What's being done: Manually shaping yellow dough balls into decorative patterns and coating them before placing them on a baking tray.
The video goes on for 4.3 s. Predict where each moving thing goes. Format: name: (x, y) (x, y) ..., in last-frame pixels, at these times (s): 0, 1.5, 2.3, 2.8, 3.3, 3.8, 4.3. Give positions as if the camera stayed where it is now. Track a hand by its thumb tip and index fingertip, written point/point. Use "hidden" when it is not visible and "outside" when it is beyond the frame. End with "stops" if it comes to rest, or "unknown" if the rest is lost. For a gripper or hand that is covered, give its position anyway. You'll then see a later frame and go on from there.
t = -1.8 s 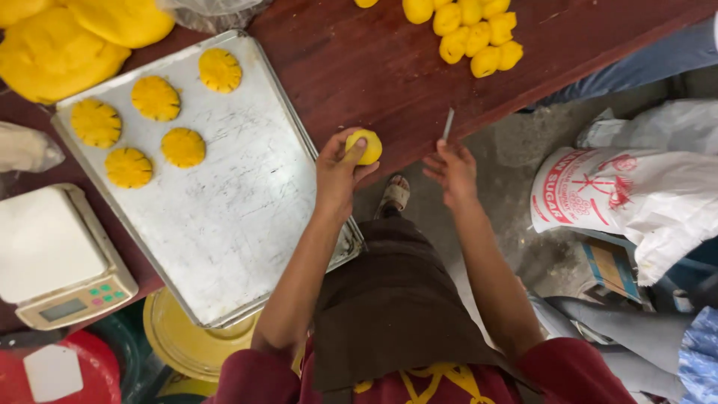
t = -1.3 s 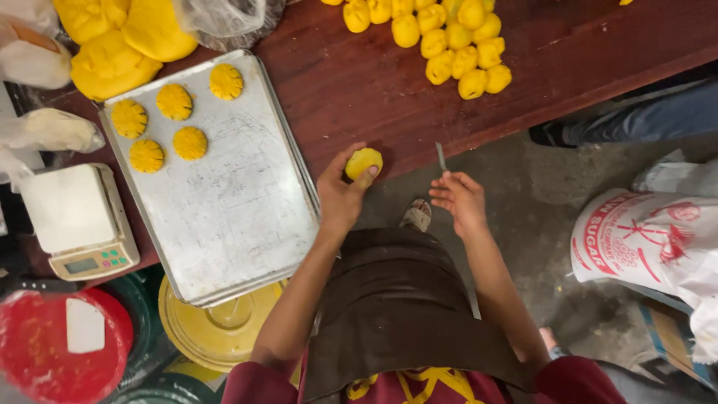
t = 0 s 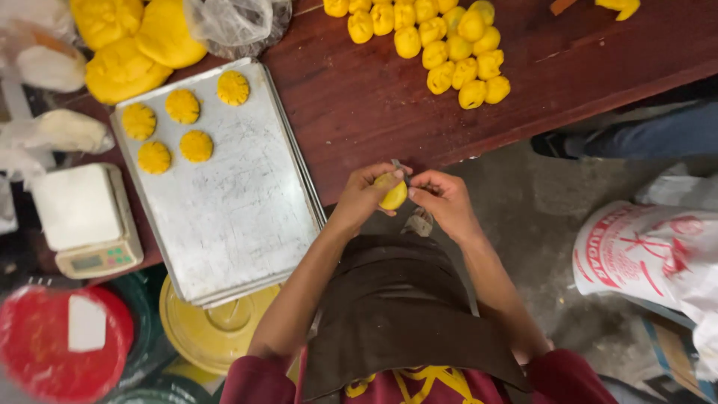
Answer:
yellow dough disc: (390, 191) (363, 163) (348, 169) (348, 172) (345, 161) (360, 166) (346, 159)
small metal blade: (402, 174) (388, 170) (369, 176) (382, 176) (382, 166) (409, 166) (370, 153)
left hand: (400, 171)/(408, 173) (372, 163)/(373, 145) (356, 173)/(355, 130) (358, 174)/(362, 142) (346, 161)/(360, 142) (361, 162)/(365, 144) (351, 162)/(356, 126)
right hand: (412, 191)/(409, 187) (409, 167)/(400, 166) (389, 174)/(380, 172) (402, 173)/(393, 170) (404, 162)/(396, 160) (423, 165)/(419, 161) (385, 156)/(379, 153)

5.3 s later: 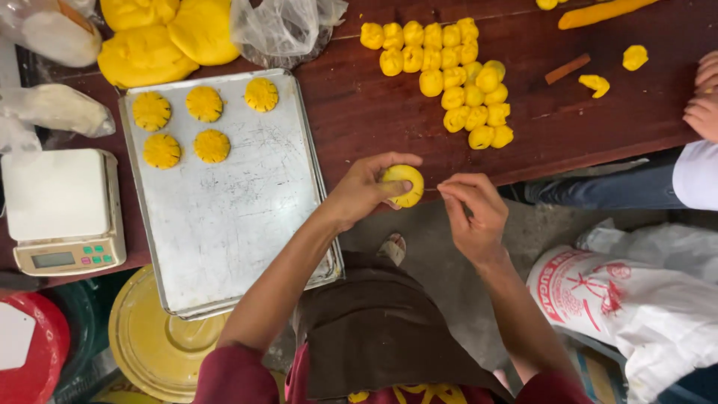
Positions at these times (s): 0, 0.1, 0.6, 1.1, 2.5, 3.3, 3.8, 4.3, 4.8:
yellow dough disc: (402, 186) (403, 186) (412, 197) (393, 185) (386, 208) outside outside outside outside
small metal blade: (434, 189) (425, 189) (439, 195) (439, 189) (445, 161) (445, 161) hidden hidden hidden
left hand: (410, 185)/(419, 164) (412, 188)/(418, 158) (421, 201)/(427, 178) (389, 186)/(402, 165) (379, 211)/(388, 185) outside outside outside outside
right hand: (447, 189)/(445, 184) (440, 189)/(436, 184) (464, 198)/(461, 196) (455, 190)/(453, 187) (395, 214)/(399, 205) outside outside outside outside

